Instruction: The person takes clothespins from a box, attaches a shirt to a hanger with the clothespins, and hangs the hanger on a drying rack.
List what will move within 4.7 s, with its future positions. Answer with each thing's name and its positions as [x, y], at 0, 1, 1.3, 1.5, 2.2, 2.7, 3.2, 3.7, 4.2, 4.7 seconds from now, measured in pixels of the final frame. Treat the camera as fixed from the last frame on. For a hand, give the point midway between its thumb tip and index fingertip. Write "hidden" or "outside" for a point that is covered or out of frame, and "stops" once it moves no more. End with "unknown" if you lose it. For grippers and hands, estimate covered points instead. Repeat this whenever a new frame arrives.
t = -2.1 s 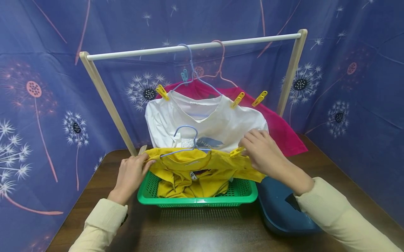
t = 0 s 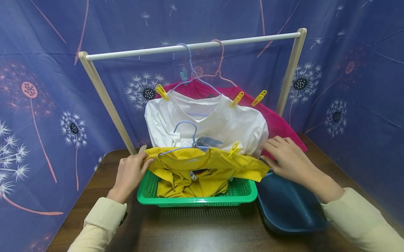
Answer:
right hand: [267, 156] [280, 174] [278, 172] [276, 172] [272, 175] [273, 176] [278, 179] [279, 177] [281, 176] [280, 174]

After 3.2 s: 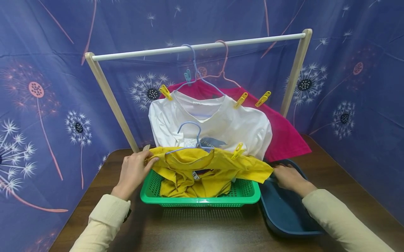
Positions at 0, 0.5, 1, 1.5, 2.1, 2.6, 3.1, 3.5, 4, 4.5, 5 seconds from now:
light blue wire hanger: [198, 146] [197, 145] [197, 146] [198, 145] [200, 140] stops
light blue clothespin: hidden [274, 179] [277, 175] [277, 174] [277, 160] [267, 153] [246, 155] [227, 159] [200, 160] [182, 156] [168, 150]
right hand: [282, 181] [283, 179] [285, 178] [284, 175] [281, 162] [272, 151] [249, 157] [228, 163] [201, 161] [183, 156] [169, 149]

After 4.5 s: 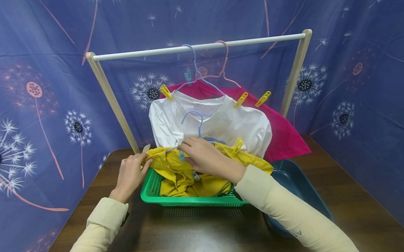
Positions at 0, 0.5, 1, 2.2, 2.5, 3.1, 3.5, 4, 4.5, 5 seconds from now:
yellow printed T-shirt: [199, 174] [198, 174] [193, 174] [185, 175] [184, 175] [189, 175] [196, 174] [199, 174] stops
light blue clothespin: [182, 155] [168, 150] [160, 149] hidden hidden [158, 152] stops
right hand: [184, 155] [170, 149] [162, 147] [160, 146] [160, 149] [159, 149] [166, 149] [184, 152] [211, 147] [242, 143]

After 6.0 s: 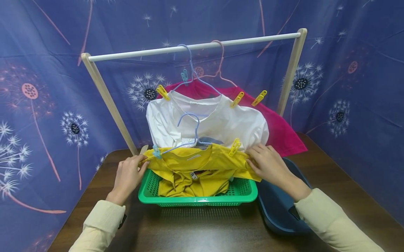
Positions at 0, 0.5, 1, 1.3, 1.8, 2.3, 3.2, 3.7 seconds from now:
yellow printed T-shirt: [197, 171] [197, 170] [198, 165] [196, 161] [192, 152] [190, 143] [180, 137] [180, 140]
light blue wire hanger: [196, 139] [195, 139] [192, 128] [189, 120] [180, 104] [171, 83] [163, 68] [160, 77]
yellow clothespin: [235, 147] [235, 147] [236, 134] [234, 128] [228, 111] [218, 92] [204, 75] [199, 83]
light blue clothespin: [157, 152] [155, 151] [151, 142] [146, 136] [136, 121] [128, 103] [122, 89] [122, 96]
left hand: [150, 162] [148, 162] [144, 153] [140, 146] [130, 133] [123, 115] [114, 101] [114, 107]
right hand: [251, 160] [252, 158] [257, 146] [255, 140] [250, 121] [239, 102] [224, 84] [218, 94]

